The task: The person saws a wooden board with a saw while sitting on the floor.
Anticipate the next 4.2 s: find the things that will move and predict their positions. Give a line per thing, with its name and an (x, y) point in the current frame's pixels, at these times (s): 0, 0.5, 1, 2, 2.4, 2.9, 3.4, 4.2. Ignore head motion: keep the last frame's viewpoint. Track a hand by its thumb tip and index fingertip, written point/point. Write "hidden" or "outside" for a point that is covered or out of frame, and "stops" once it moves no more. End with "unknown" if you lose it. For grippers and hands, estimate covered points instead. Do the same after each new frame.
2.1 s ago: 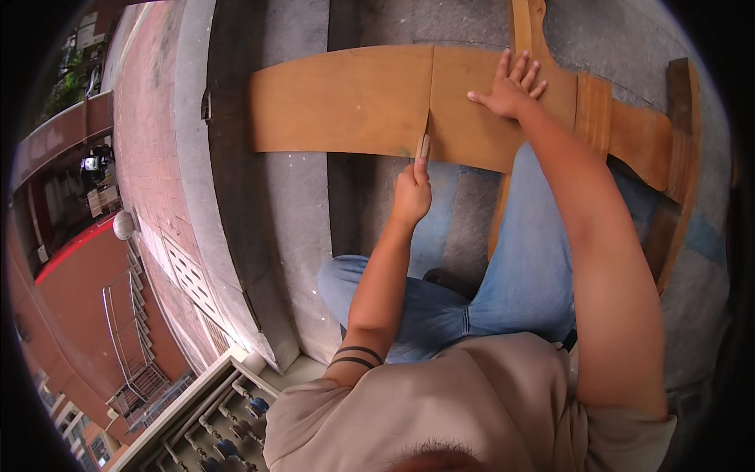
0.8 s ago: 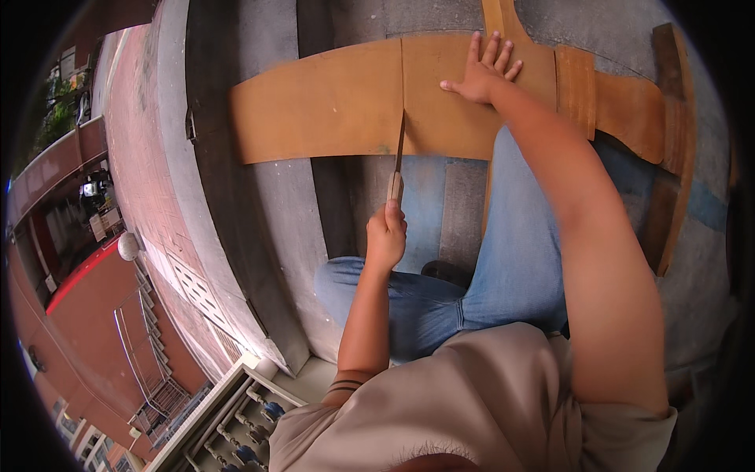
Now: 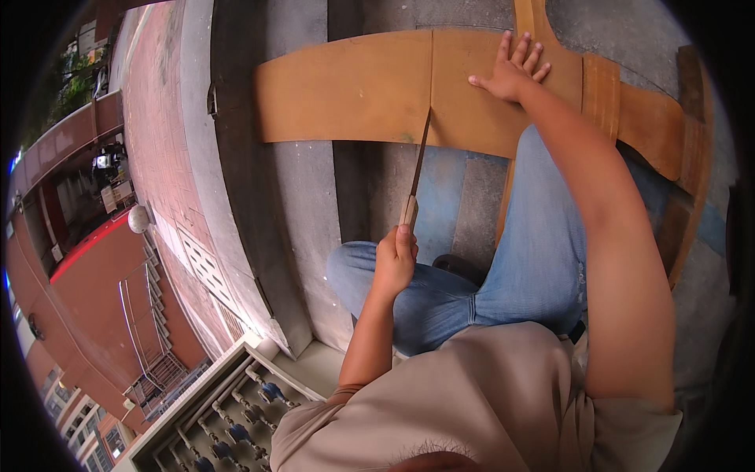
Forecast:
hand saw with wooden handle: (413, 197) (417, 189) (413, 154) (408, 171) (403, 166) (408, 159) (409, 161) (418, 132)
left hand: (403, 222)/(415, 245) (407, 209)/(418, 230) (406, 178)/(414, 200) (400, 197)/(410, 219) (392, 187)/(405, 207) (401, 185)/(413, 203) (407, 186)/(417, 204) (418, 149)/(420, 171)

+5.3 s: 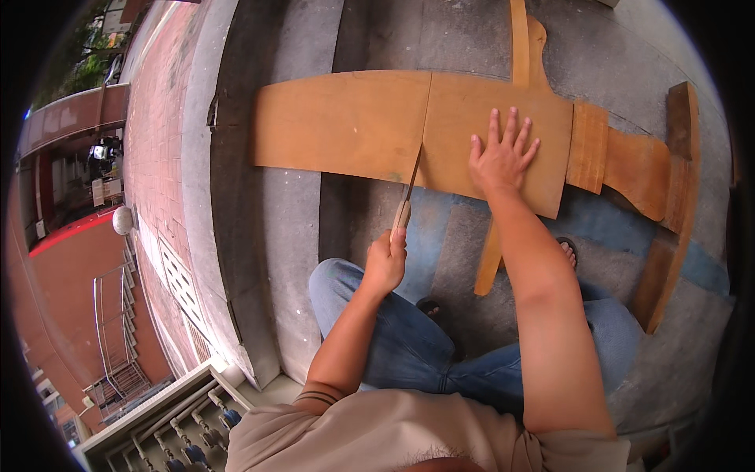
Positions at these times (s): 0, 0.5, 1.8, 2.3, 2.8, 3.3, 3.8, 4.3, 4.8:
hand saw with wooden handle: (406, 203) (398, 232) (394, 217) (403, 172) (406, 186) (402, 213) (398, 218) (402, 174) (403, 184)
left hand: (401, 227)/(401, 248) (390, 259)/(394, 279) (387, 241)/(392, 262) (397, 189)/(402, 213) (401, 206)/(405, 229) (395, 236)/(399, 259) (391, 241)/(394, 262) (395, 190)/(401, 219) (397, 202)/(402, 229)

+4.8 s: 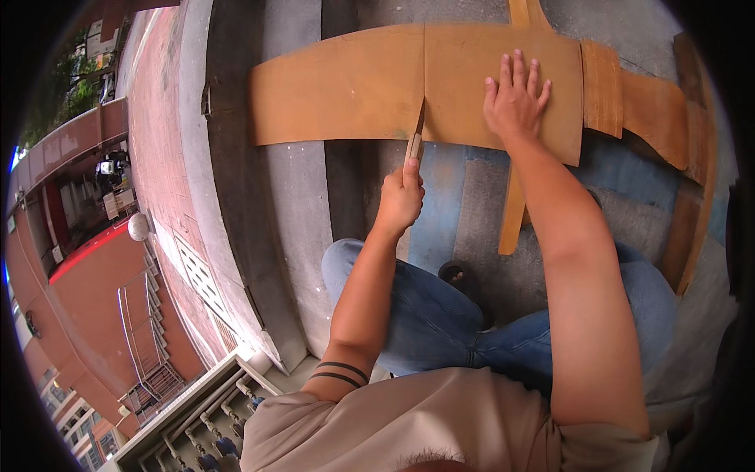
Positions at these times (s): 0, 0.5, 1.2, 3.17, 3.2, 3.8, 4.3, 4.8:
hand saw with wooden handle: (416, 138) (413, 178) (420, 126) (418, 129) (419, 125) (414, 183) (416, 167) (416, 158)
left hand: (412, 158)/(420, 186) (404, 203)/(413, 229) (417, 148)/(426, 176) (414, 161)/(421, 188) (414, 145)/(422, 173) (408, 207)/(417, 228) (410, 190)/(415, 216) (410, 182)/(414, 207)

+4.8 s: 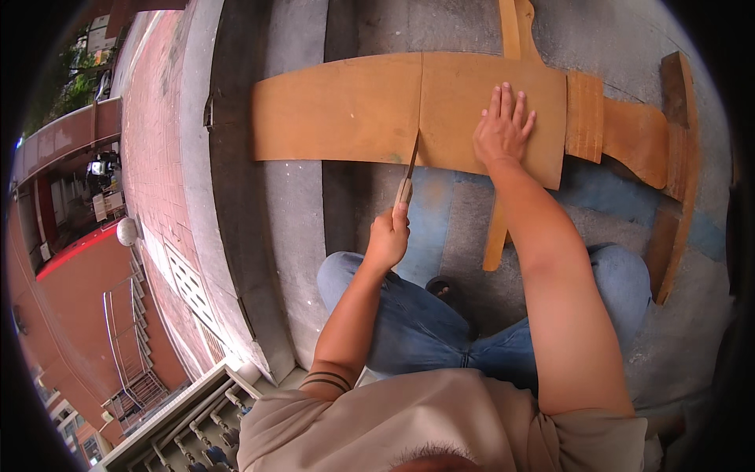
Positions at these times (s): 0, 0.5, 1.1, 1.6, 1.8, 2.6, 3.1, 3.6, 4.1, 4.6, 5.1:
hand saw with wooden handle: (408, 181) (434, 166) (421, 169) (419, 169) (420, 217) (415, 224) (413, 239) (416, 240) (410, 241) (414, 208) (411, 185)
left hand: (402, 203)/(405, 226) (432, 181)/(433, 203) (421, 186)/(425, 217) (419, 187)/(423, 214) (416, 235)/(418, 258) (411, 241)/(416, 261) (411, 252)/(415, 272) (415, 251)/(420, 268) (409, 254)/(412, 275) (411, 220)/(417, 251) (409, 228)/(397, 203)

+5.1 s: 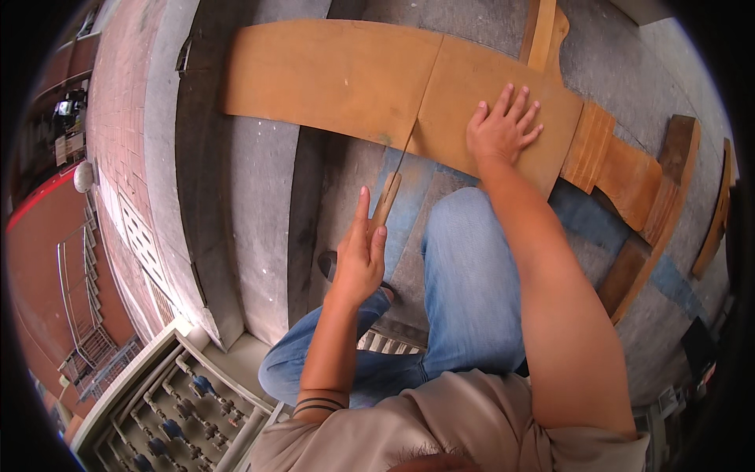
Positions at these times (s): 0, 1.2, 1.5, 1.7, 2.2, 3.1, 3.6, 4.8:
hand saw with wooden handle: (395, 176) (400, 142) (395, 170) (402, 147) (395, 173) (398, 143) (403, 157) (385, 197)
left hand: (386, 222)/(377, 193) (404, 183)/(396, 152) (398, 219)/(391, 184) (405, 190)/(396, 157) (397, 225)/(389, 192) (401, 179)/(393, 148) (402, 198)/(396, 165) (381, 244)/(372, 213)

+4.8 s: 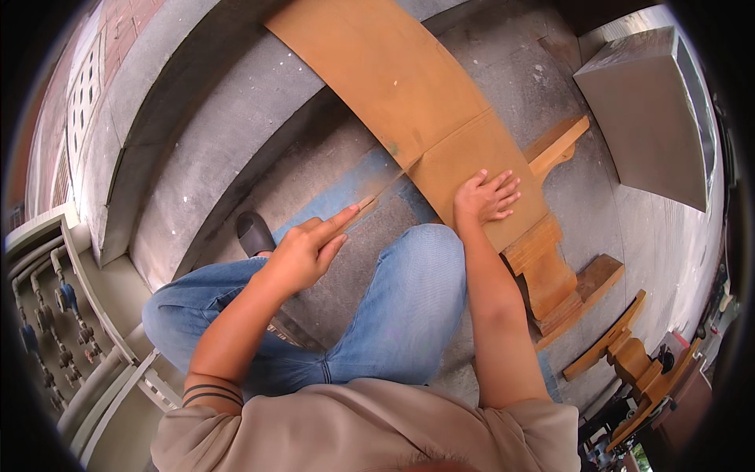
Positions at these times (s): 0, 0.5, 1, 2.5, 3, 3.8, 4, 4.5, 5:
hand saw with wooden handle: (373, 199) (385, 195) (373, 195) (385, 169) (381, 171) (382, 174) (366, 180) (370, 184) (359, 189)
left hand: (344, 238)/(353, 207) (355, 232)/(368, 200) (348, 232)/(355, 199) (372, 189)/(351, 204) (366, 190)/(347, 206) (365, 194)/(346, 208) (349, 202)/(333, 215) (348, 211)/(338, 216) (336, 217)/(328, 224)
right hand: (484, 175)/(511, 174) (487, 176)/(512, 176) (478, 171)/(505, 170) (476, 185)/(498, 208) (475, 184)/(497, 206) (478, 182)/(498, 209) (373, 188)/(366, 208) (352, 189)/(332, 191) (338, 196)/(314, 206)

